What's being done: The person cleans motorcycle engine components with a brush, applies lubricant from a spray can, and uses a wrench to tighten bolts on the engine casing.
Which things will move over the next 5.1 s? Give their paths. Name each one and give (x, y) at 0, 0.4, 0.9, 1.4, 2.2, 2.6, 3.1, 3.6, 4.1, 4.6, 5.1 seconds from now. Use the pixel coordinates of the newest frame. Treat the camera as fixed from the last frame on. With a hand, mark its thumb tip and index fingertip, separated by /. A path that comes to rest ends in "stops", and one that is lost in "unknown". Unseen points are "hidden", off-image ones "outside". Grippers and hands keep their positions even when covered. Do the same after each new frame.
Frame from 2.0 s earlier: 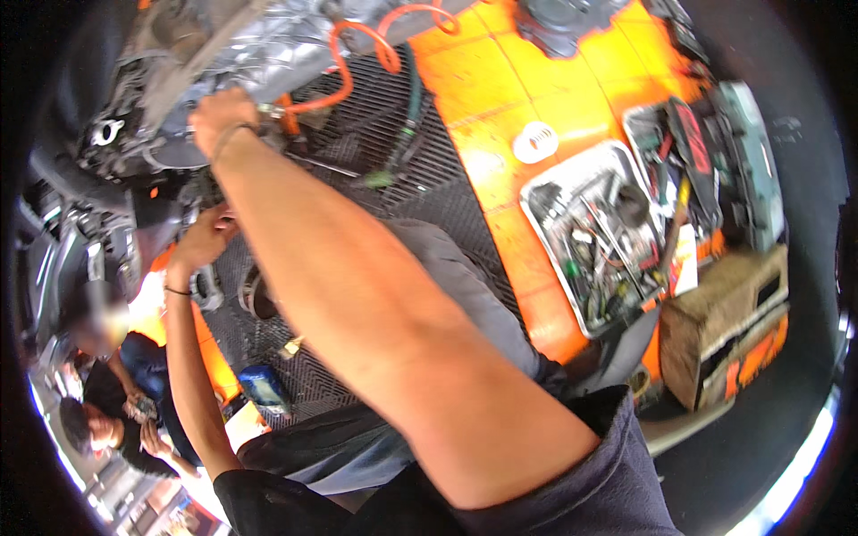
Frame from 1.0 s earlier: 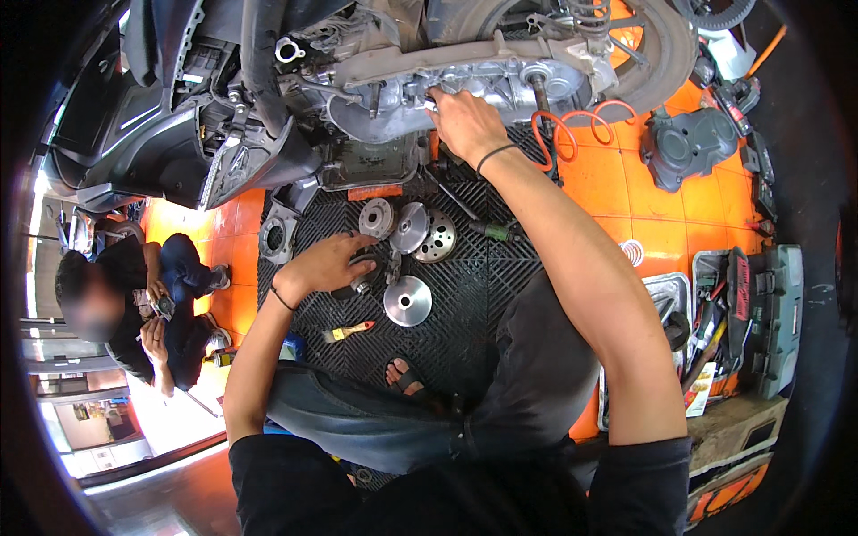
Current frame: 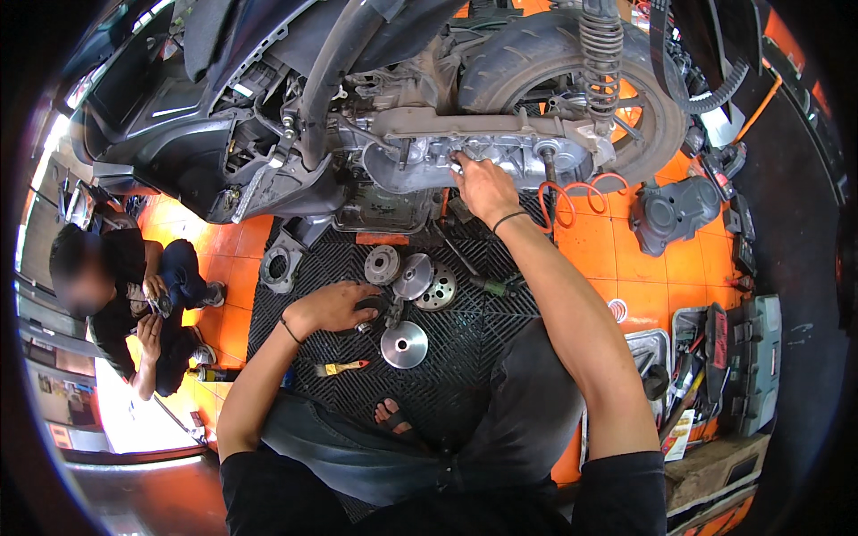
metal air blow gun with orange coiled hose: (457, 165) (452, 162) (459, 164) (424, 166) (407, 181) (414, 179) (419, 180) (431, 177) (457, 168) (466, 160) (465, 165)
right hand: (455, 170)/(457, 152) (451, 171)/(453, 151) (452, 170)/(461, 158) (421, 172)/(422, 153) (403, 188)/(402, 173) (410, 188)/(409, 169) (415, 187)/(414, 170) (426, 186)/(427, 171) (449, 174)/(455, 157) (456, 167)/(462, 152) (451, 169)/(466, 156)

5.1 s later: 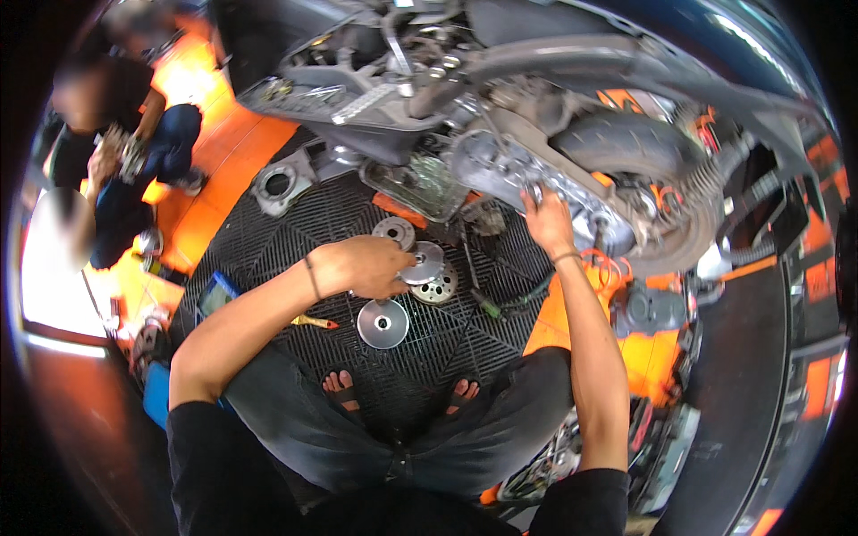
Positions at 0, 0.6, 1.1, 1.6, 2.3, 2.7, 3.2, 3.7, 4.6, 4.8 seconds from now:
metal air blow gun with orange coiled hose: (535, 194) (531, 202) (538, 191) (517, 190) (520, 181) (536, 182) (508, 188) (496, 193) (543, 196) (555, 204)
right hand: (524, 191)/(537, 187) (524, 198)/(536, 202) (527, 193)/(535, 189) (511, 192)/(514, 180) (518, 187)/(524, 171) (528, 183)/(537, 168) (504, 194)/(509, 173) (496, 196)/(500, 176) (539, 206)/(548, 190) (548, 213)/(558, 198)

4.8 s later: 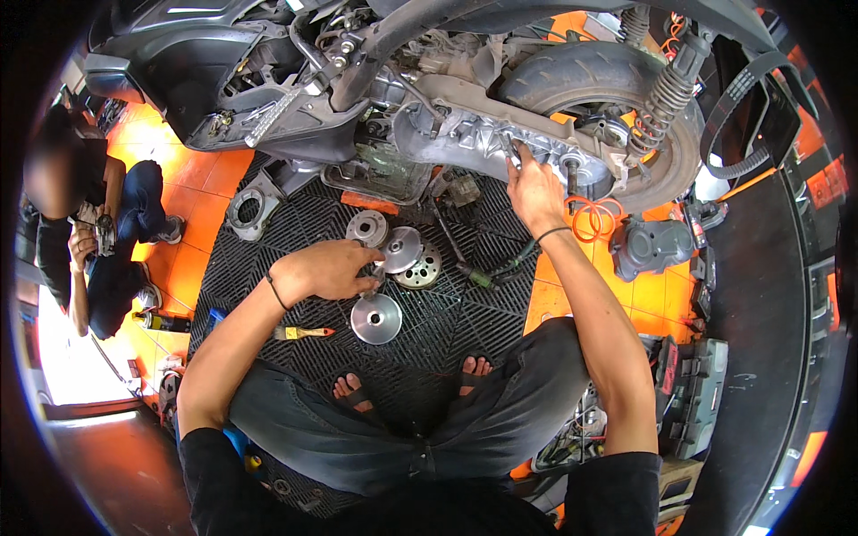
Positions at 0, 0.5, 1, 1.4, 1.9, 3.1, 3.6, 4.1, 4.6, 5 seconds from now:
metal air blow gun with orange coiled hose: (515, 157) (531, 160) (595, 184) (595, 182) (585, 182) (587, 177) (560, 182) (548, 186) (554, 176) (525, 176)
left hand: (374, 286)/(379, 258) (374, 287)/(379, 260) (379, 295)/(385, 267) (387, 294)/(395, 264) (388, 293)/(395, 264) (390, 291)/(395, 263) (392, 289)/(397, 263) (390, 290)/(395, 264) (396, 287)/(400, 263) (404, 294)/(402, 280)
right hand: (509, 168)/(517, 150) (529, 160)/(542, 146) (588, 187)/(599, 176) (579, 182)/(587, 171) (571, 183)/(581, 177) (571, 178)/(578, 169) (557, 188)/(564, 169) (550, 192)/(552, 171) (544, 176)/(549, 160) (527, 184)/(526, 161)

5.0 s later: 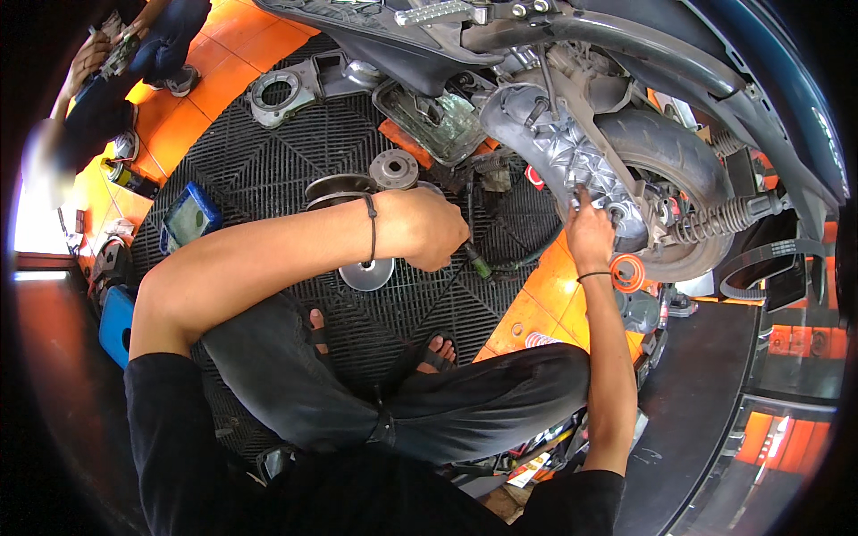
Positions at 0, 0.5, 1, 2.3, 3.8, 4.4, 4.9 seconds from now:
metal air blow gun with orange coiled hose: (575, 201) (562, 182) (564, 182) (560, 172) (580, 190) (587, 192) (594, 194)
left hand: (439, 260)/(437, 243) (432, 270)/(430, 253) (434, 268)/(433, 255) (434, 274)/(433, 255) (420, 265)/(436, 237) (431, 266)/(442, 239) (426, 270)/(438, 242)
right hand: (574, 209)/(583, 189) (565, 193)/(572, 174) (567, 194)/(573, 169) (564, 183)/(572, 164) (572, 190)/(583, 171) (583, 192)/(595, 179) (585, 189)/(592, 177)

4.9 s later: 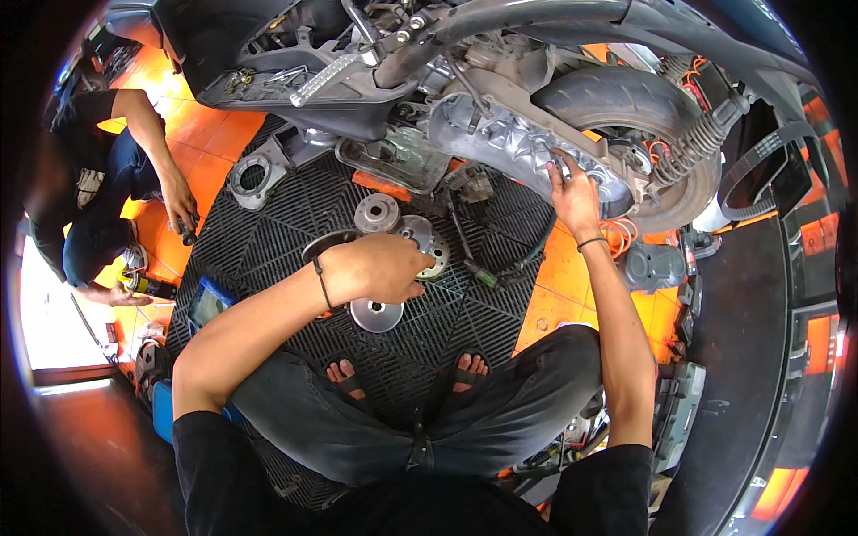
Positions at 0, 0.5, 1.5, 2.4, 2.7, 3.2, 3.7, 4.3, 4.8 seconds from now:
metal air blow gun with orange coiled hose: (562, 167) (560, 161) (567, 162) (570, 189) (580, 184) (587, 181) (558, 188) (547, 189) (535, 178)
left hand: (416, 295)/(422, 265) (420, 289)/(426, 260) (420, 288)/(425, 262) (416, 291)/(425, 263) (416, 291)/(427, 262) (414, 291)/(426, 262) (417, 291)/(426, 262) (414, 290)/(423, 262) (420, 256)/(425, 241)
right hand: (551, 167)/(555, 151) (551, 162)/(555, 147) (557, 163)/(564, 148) (557, 189)/(570, 188) (567, 185)/(583, 183) (572, 181)/(588, 178) (558, 197)/(560, 177) (551, 196)/(552, 181) (520, 177)/(529, 167)

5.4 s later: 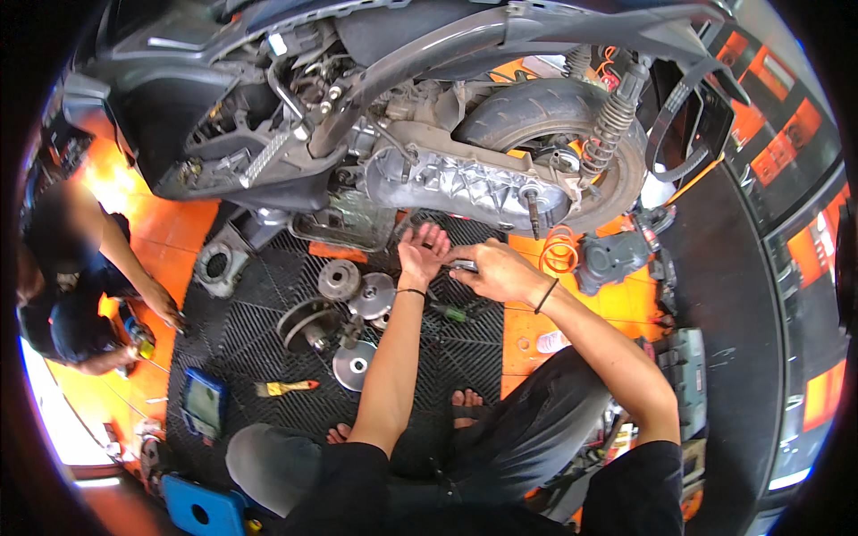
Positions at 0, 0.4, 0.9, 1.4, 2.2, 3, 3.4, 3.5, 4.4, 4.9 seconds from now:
metal air blow gun with orange coiled hose: (463, 265) (450, 270) (467, 251) (480, 231) (488, 230) (475, 230) (480, 234) (501, 222) (583, 212) (580, 211)
left hand: (408, 230)/(427, 227) (405, 240)/(426, 231) (414, 236)/(431, 220) (430, 223)/(437, 228) (419, 215)/(444, 217) (417, 217)/(430, 234) (417, 220)/(433, 229) (418, 222)/(436, 226) (442, 229)/(456, 233) (442, 230)/(455, 235)
right hand: (457, 279)/(449, 264) (444, 283)/(438, 274) (454, 263)/(451, 254) (465, 241)/(464, 232) (478, 240)/(478, 230) (464, 241)/(463, 231) (470, 246)/(463, 238) (489, 231)/(482, 221) (568, 214)/(582, 216) (565, 213)/(581, 216)

